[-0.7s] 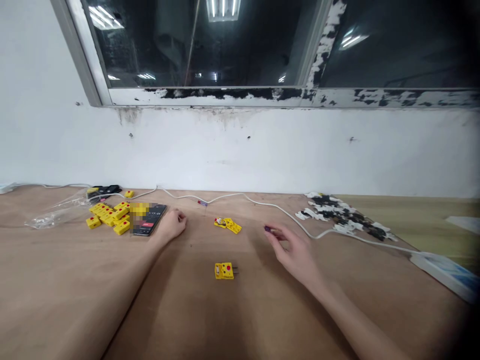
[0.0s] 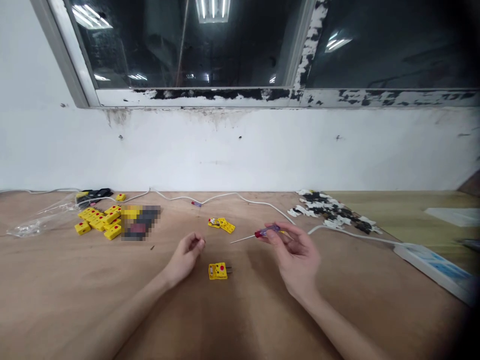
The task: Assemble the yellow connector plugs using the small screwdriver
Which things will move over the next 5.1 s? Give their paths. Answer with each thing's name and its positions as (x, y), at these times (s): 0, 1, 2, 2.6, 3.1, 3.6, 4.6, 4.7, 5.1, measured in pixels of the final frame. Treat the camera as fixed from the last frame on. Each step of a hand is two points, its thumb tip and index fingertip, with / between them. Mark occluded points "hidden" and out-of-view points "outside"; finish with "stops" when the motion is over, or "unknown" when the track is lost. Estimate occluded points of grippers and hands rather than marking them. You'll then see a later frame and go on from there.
small red and purple screwdriver: (263, 233) (243, 252) (237, 246) (234, 247) (223, 242) (224, 241) (223, 244) (225, 239) (224, 237)
left hand: (205, 237)/(203, 246) (221, 262)/(217, 270) (226, 279)/(227, 266) (225, 278)/(227, 267) (225, 278)/(227, 267) (224, 278)/(227, 267) (225, 278)/(227, 268) (225, 278)/(227, 268) (225, 279)/(225, 264)
right hand: (270, 233)/(275, 226) (249, 255)/(254, 247) (241, 246)/(241, 236) (238, 248)/(237, 237) (228, 240)/(221, 231) (226, 239)/(217, 227) (223, 240)/(214, 235) (221, 240)/(216, 234) (218, 236)/(221, 239)

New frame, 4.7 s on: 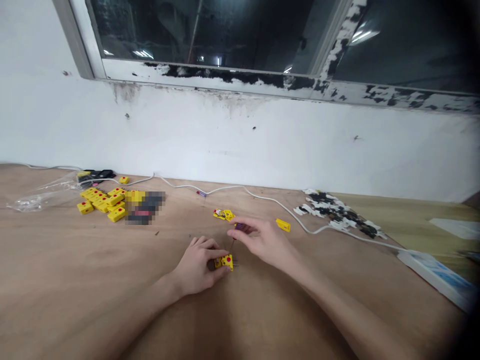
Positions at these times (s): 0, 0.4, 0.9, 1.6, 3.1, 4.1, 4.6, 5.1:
small red and purple screwdriver: (237, 231) (235, 229) (236, 226) (252, 235) (246, 242) (246, 243) (249, 239) (253, 240)
left hand: (231, 269)/(232, 259) (231, 270)/(231, 256) (191, 238)/(191, 239) (215, 241)/(210, 249) (226, 268)/(230, 259) (227, 269)/(230, 259) (229, 266)/(233, 263) (231, 262)/(232, 264)
right hand: (232, 232)/(225, 226) (228, 227)/(230, 231) (226, 231)/(231, 232) (254, 231)/(256, 227) (241, 243)/(238, 231) (244, 242)/(240, 229) (250, 235)/(246, 225) (254, 235)/(252, 226)

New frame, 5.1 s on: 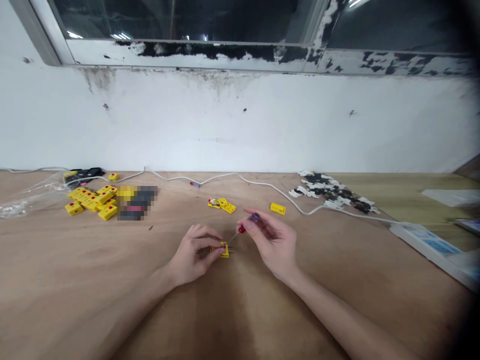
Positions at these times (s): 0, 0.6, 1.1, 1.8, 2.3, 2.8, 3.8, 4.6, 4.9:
small red and purple screwdriver: (245, 226) (251, 222) (245, 226) (241, 229) (239, 228) (238, 229) (232, 229) stops
right hand: (246, 221)/(244, 212) (254, 218)/(253, 208) (248, 221)/(246, 211) (237, 229)/(235, 215) (237, 228)/(234, 215) (236, 228)/(233, 216) (233, 230)/(224, 215) (234, 228)/(224, 216) (230, 229)/(221, 217)

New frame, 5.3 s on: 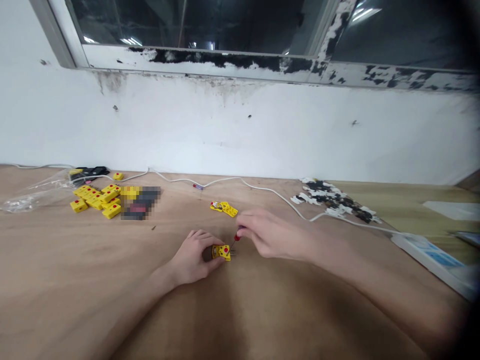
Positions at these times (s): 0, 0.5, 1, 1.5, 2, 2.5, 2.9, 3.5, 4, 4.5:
yellow connector plug with red button: (221, 252) (222, 253) (222, 252) (222, 253) (222, 253) (222, 248) (229, 250) (228, 253) (219, 242) (176, 210)
small red and purple screwdriver: (238, 236) (233, 239) (233, 243) (233, 243) (232, 245) (257, 224) (253, 251) (236, 240) (241, 250) (244, 244)
left hand: (225, 260)/(227, 249) (225, 260)/(227, 249) (225, 260)/(227, 248) (225, 260)/(227, 249) (224, 260)/(227, 249) (220, 249)/(225, 240) (223, 252)/(227, 247) (223, 256)/(225, 253) (213, 246)/(218, 240) (174, 215)/(179, 213)
right hand: (242, 232)/(242, 238) (249, 238)/(243, 240) (245, 242)/(243, 244) (240, 241)/(246, 244) (237, 243)/(242, 247) (247, 222)/(247, 225) (236, 260)/(232, 239) (226, 259)/(234, 259) (229, 253)/(226, 239) (242, 242)/(235, 243)

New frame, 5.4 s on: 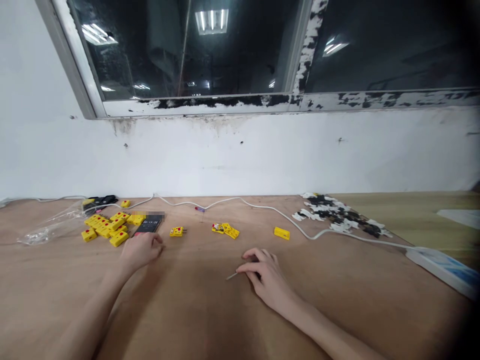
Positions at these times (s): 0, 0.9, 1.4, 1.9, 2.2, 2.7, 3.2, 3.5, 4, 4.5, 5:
yellow connector plug with red button: (177, 232) (211, 273) (214, 271) (213, 272) (213, 272) (218, 275) (220, 276) (220, 276) (235, 286) (233, 283) (223, 295)
small red and purple screwdriver: (245, 270) (259, 252) (254, 254) (254, 255) (256, 252) stops
yellow plug cover: (282, 233) (282, 233) (282, 233) (282, 233) (277, 234) (289, 240) (276, 248) (277, 249) (259, 279) (235, 281) (224, 292)
small dark screw: (155, 254) (155, 254) (155, 254) (155, 254) (155, 254) (155, 254) (155, 254) (155, 254) (155, 254) (178, 255) (204, 255)
left hand: (162, 245)/(162, 243) (205, 282)/(212, 274) (219, 281)/(219, 269) (216, 283)/(217, 269) (206, 287)/(208, 260) (208, 286)/(213, 274) (209, 288)/(214, 274) (212, 290)/(215, 276) (220, 289)/(230, 270) (173, 239)/(173, 244) (203, 253)/(204, 256)
right hand: (250, 269)/(236, 274) (257, 251)/(249, 246) (252, 255)/(245, 253) (251, 256)/(245, 254) (272, 238)/(268, 230) (293, 246)/(279, 236) (285, 254)/(271, 235) (273, 252)/(269, 241) (256, 286)/(251, 266) (232, 288)/(235, 286) (234, 280)/(227, 258)

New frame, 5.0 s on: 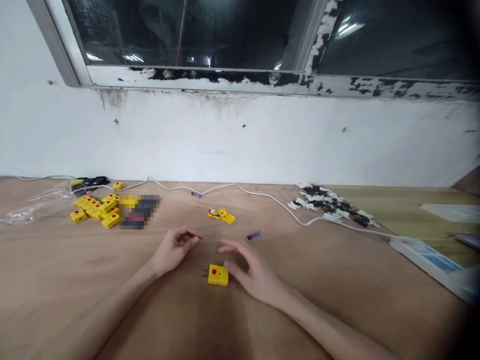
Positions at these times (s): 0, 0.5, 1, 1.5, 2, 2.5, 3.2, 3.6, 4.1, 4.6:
small red and purple screwdriver: (251, 236) (259, 228) (250, 246) (248, 247) (235, 239) (231, 243) (230, 243) (231, 243) (229, 248) (224, 249)
small dark screw: (200, 238) (213, 253) (221, 258) hidden hidden hidden (212, 269) (216, 268) (218, 268) hidden
left hand: (199, 236)/(200, 239) (214, 250)/(213, 257) (217, 259)/(218, 267) (220, 261)/(220, 266) (218, 286)/(220, 264) (216, 287)/(219, 269) (219, 287)/(222, 265) (222, 270)/(223, 272) (220, 274)/(223, 275) (223, 272)/(224, 279)
right hand: (230, 262)/(224, 242) (258, 230)/(257, 224) (251, 244)/(249, 237) (248, 247)/(246, 231) (236, 241)/(236, 222) (230, 248)/(228, 228) (235, 239)/(229, 230) (238, 239)/(232, 230) (233, 244)/(227, 237) (228, 246)/(219, 238)

